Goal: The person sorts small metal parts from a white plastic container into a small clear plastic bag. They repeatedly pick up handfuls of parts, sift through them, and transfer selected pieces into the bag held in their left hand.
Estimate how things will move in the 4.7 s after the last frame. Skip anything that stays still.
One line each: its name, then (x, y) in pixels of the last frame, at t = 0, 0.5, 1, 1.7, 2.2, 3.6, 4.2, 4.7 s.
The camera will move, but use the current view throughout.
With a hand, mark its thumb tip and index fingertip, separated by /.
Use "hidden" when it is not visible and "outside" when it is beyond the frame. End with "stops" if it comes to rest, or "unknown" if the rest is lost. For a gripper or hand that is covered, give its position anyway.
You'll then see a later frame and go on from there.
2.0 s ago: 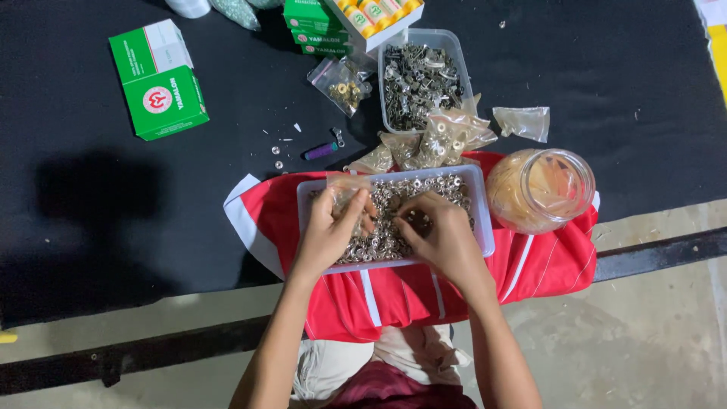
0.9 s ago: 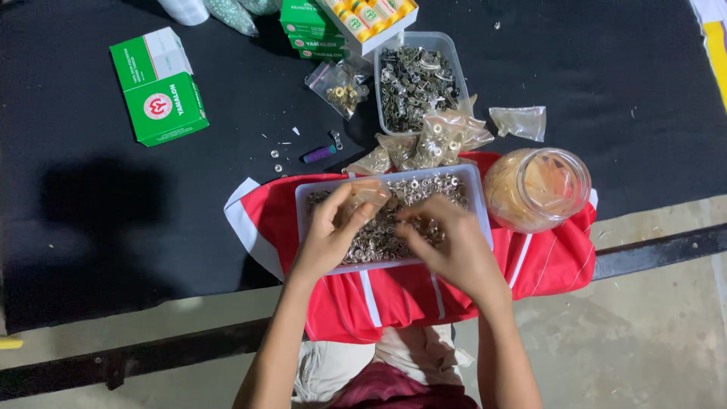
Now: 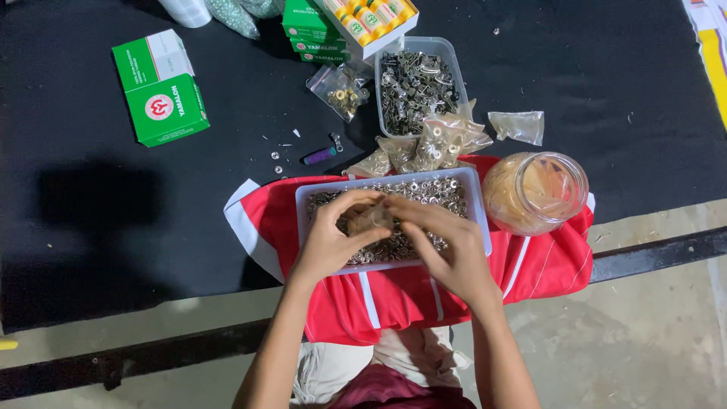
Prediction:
small clear plastic bag of metal parts: (369, 219) (354, 197) (351, 193) (329, 193) (326, 197) (341, 205) (347, 213) (358, 214)
left hand: (393, 233)/(383, 195) (358, 186)/(366, 165) (353, 182)/(372, 171) (333, 195)/(349, 171) (330, 196)/(345, 168) (369, 223)/(367, 185) (377, 232)/(379, 202) (377, 234)/(378, 205)
right hand: (400, 223)/(387, 214) (395, 225)/(390, 215) (398, 211)/(388, 203) (351, 214)/(350, 209) (352, 222)/(349, 220) (374, 221)/(376, 220) (387, 215)/(386, 213) (381, 218)/(378, 214)

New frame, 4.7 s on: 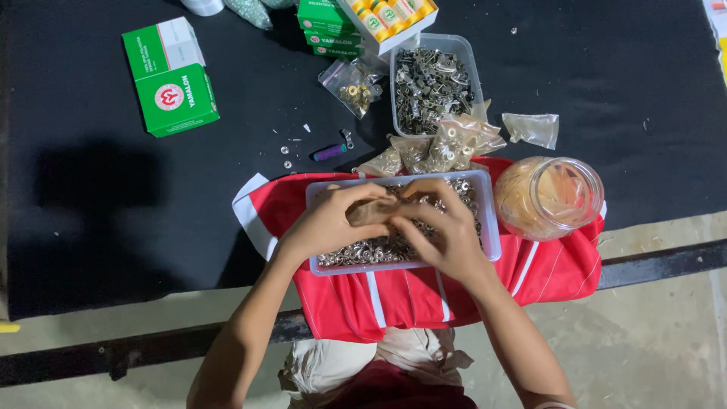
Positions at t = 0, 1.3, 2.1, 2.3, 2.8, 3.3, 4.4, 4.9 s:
small clear plastic bag of metal parts: (370, 212) (355, 193) (361, 192) (363, 193) (356, 196) (341, 182) (356, 205) (358, 207)
left hand: (389, 234)/(391, 204) (373, 194)/(360, 176) (385, 201)/(381, 191) (385, 204)/(383, 188) (362, 179)/(375, 169) (371, 198)/(351, 152) (380, 219)/(383, 189) (380, 219)/(385, 189)
right hand: (395, 218)/(393, 214) (375, 230)/(373, 221) (370, 229)/(375, 220) (395, 204)/(392, 202) (404, 195)/(397, 192) (382, 230)/(379, 218) (387, 218)/(388, 203) (388, 217)/(390, 198)

